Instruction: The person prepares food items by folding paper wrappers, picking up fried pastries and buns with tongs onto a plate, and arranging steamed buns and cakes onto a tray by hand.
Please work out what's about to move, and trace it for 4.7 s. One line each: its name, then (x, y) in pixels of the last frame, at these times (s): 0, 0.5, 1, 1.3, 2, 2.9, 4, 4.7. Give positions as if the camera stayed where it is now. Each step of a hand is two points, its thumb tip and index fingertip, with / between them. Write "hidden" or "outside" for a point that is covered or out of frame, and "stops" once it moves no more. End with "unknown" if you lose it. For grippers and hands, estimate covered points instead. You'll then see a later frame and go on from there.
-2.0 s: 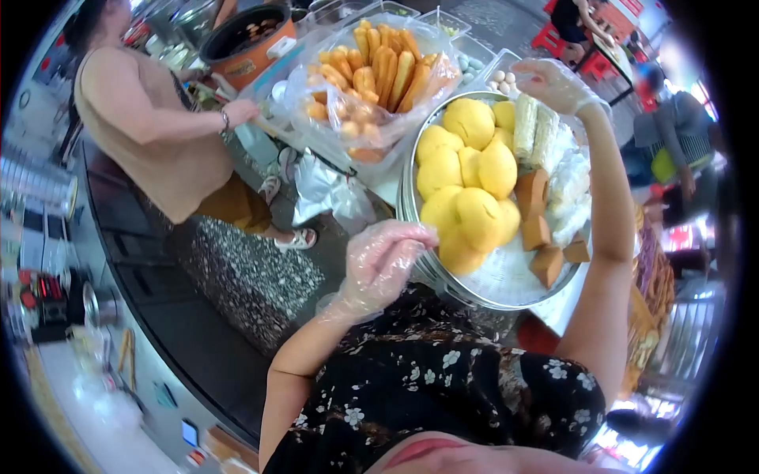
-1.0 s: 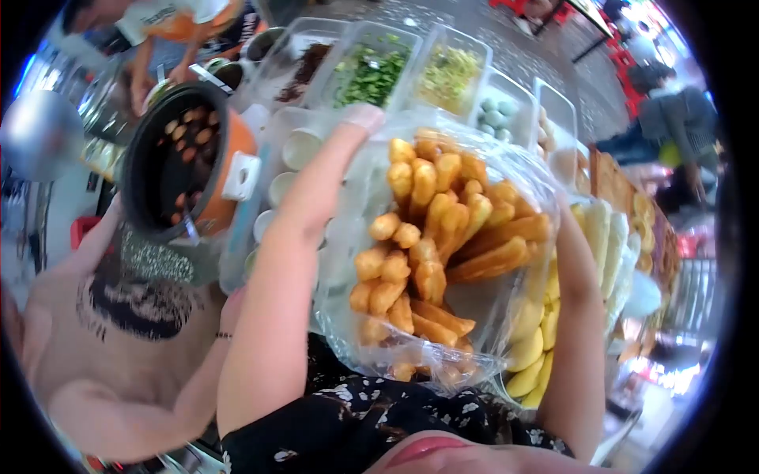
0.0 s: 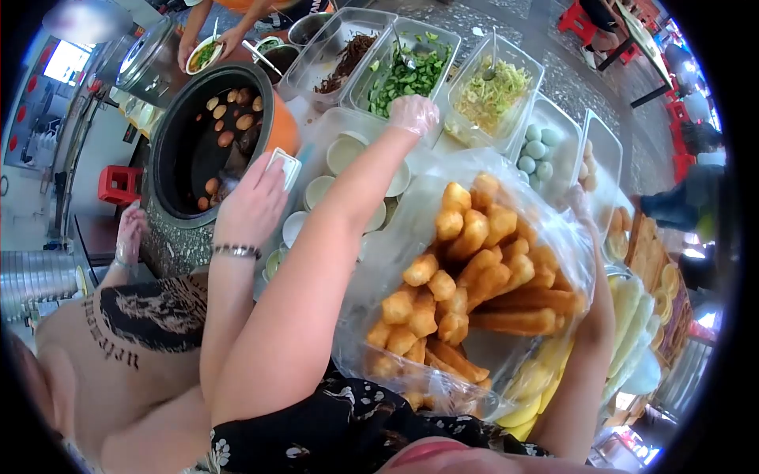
clear tub of pale brown eggs: (598, 164) (592, 154) (590, 161) (584, 161) (579, 171) (582, 165) stops
left hand: (433, 110)/(424, 117) (422, 112)/(412, 87) (439, 145)/(438, 145) (437, 145)/(433, 150) (424, 144)/(430, 144) (495, 432)/(526, 411) (613, 459)/(616, 460) (628, 448)/(630, 446)
right hand: (567, 253)/(578, 236) (566, 273)/(576, 259) (559, 248)/(571, 235) (552, 177)/(564, 171) (557, 175)/(568, 162) outside (591, 473)/(597, 464) (621, 441)/(623, 435)

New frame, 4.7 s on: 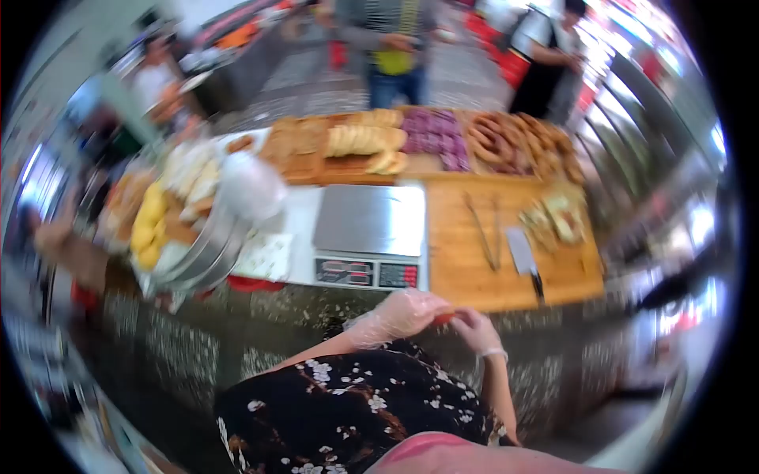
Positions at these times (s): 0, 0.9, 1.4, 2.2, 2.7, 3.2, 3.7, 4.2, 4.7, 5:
left hand: (437, 312)/(444, 306) (325, 243)/(332, 235) (284, 211)/(290, 206) (351, 225)/(358, 220) (348, 228)/(355, 223) (342, 221)/(346, 217) (345, 225)/(350, 221) (347, 227)/(351, 225) (349, 223)/(353, 221) (353, 222)/(356, 222)
right hand: (454, 321)/(457, 312) (349, 258)/(354, 251) (316, 222)/(324, 218) (369, 223)/(373, 219) (356, 223)/(359, 219) (346, 221)/(344, 217) (349, 226)/(347, 222) (352, 229)/(349, 227) stops

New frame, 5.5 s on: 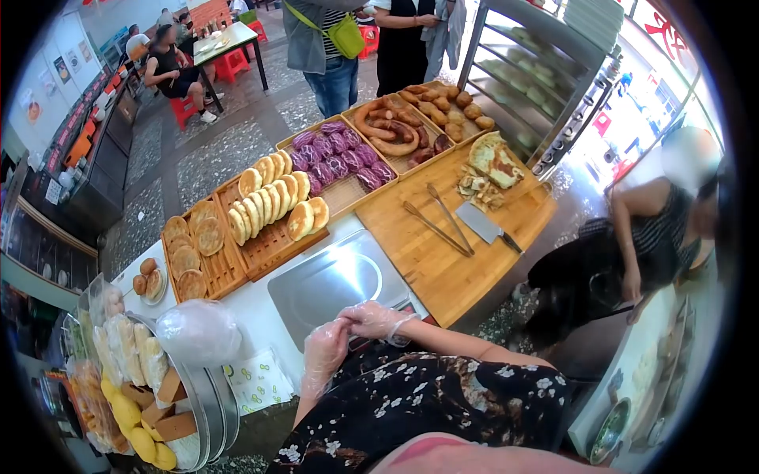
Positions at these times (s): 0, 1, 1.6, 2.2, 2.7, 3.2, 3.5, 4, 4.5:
left hand: (347, 327)/(348, 323) (324, 331)/(325, 323) (313, 326)/(314, 319) (320, 316)/(321, 308) (316, 320)/(317, 313) (320, 317)/(322, 311) (323, 322)/(324, 317) (326, 328)/(327, 323) (326, 332)/(327, 327)
right hand: (348, 326)/(339, 320) (333, 321)/(321, 314) (364, 275)/(359, 269) (396, 259)/(401, 264) (402, 262)/(403, 266) (393, 254)/(401, 266) (390, 254)/(398, 264) (389, 257)/(393, 263) (382, 264)/(392, 265)

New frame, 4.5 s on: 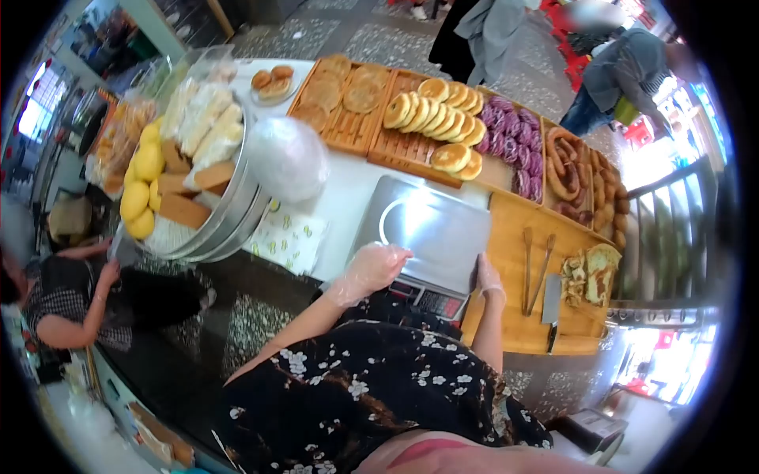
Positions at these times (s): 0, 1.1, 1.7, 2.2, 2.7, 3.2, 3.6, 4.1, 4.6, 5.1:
stack of printed paper wrappers: (288, 237) (288, 237) (285, 237) (299, 257) (280, 244) (297, 234) (302, 235) (295, 234) stops
bundle of clear plastic bags: (287, 159) (287, 159) (287, 159) (287, 159) (287, 159) (287, 159) (287, 159) (312, 155) (320, 166) (310, 163)
left hand: (403, 261)/(407, 257) (338, 249)/(338, 233) (290, 249)/(283, 254) (306, 273)/(309, 272) (330, 256)/(340, 256) (283, 239)/(263, 232) (288, 219)/(267, 201) (318, 126)/(299, 114) (323, 140)/(305, 128) (313, 152)/(276, 111)
right hand: (480, 254)/(479, 261) (483, 246)/(479, 258) (309, 230)/(310, 210) (309, 256)/(314, 235) (281, 213)/(269, 201) (309, 248)/(316, 248) (310, 248)/(324, 247) (430, 250)/(425, 250) (459, 249)/(454, 247) (462, 239)/(457, 239)

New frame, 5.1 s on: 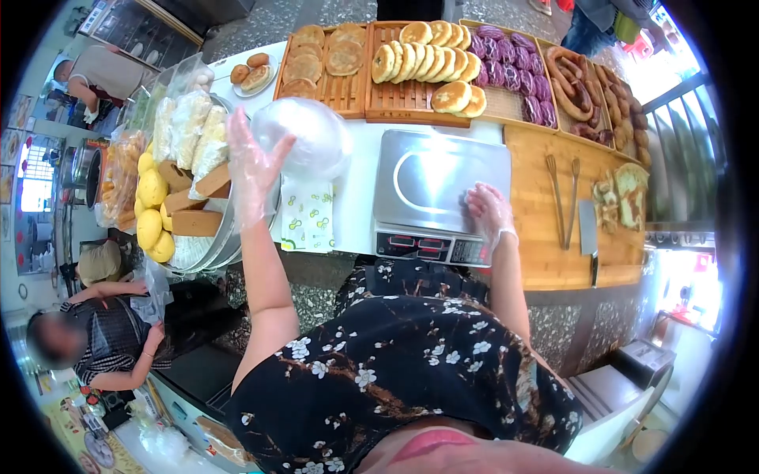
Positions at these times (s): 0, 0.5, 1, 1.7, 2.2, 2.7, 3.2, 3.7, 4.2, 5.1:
left hand: (291, 135)/(241, 108) (363, 195)/(362, 187) (363, 184)/(379, 189) (358, 189)/(373, 192) (342, 202)/(352, 211) stops
right hand: (480, 185)/(475, 185) (522, 175)/(514, 179) (513, 185)/(502, 197) (511, 187)/(500, 199) (531, 211)/(511, 220) stops

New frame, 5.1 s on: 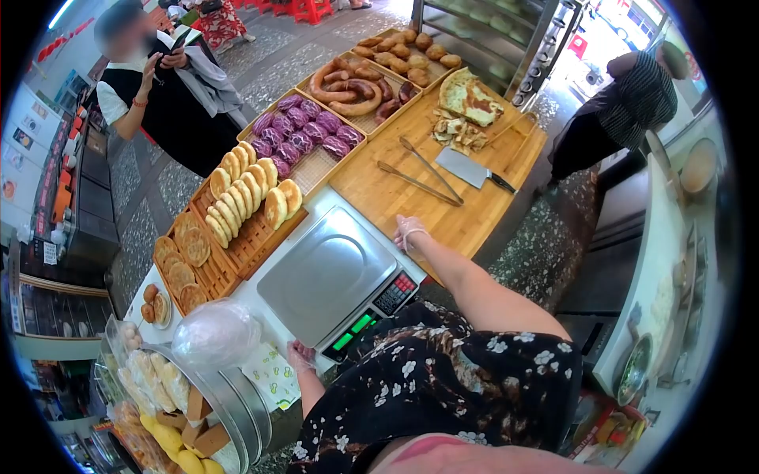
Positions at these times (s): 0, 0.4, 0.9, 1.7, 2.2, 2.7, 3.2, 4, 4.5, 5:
perforated steel steamer drawer: hidden hidden hidden hidden (543, 80) (543, 80) (544, 60) (579, 103) (578, 97) (577, 97)
liner sheet with white steamed buns: hidden hidden hidden hidden hidden hidden hidden (555, 66) (559, 73) (594, 86)
left hand: (286, 340)/(295, 344) (286, 340)/(295, 343) (287, 340)/(295, 345) (286, 357)/(295, 357) (494, 239)/(486, 249) (547, 131)/(546, 138) (577, 102)/(578, 111) (569, 82)/(564, 74) (576, 86)/(574, 88) (591, 84)/(588, 86)
right hand: (398, 214)/(395, 231) (398, 214)/(394, 234) (397, 215)/(394, 233) (412, 208)/(410, 222) (570, 159)/(567, 166) (561, 73)/(559, 73) (553, 74)/(547, 62) (603, 118)/(604, 116) stops

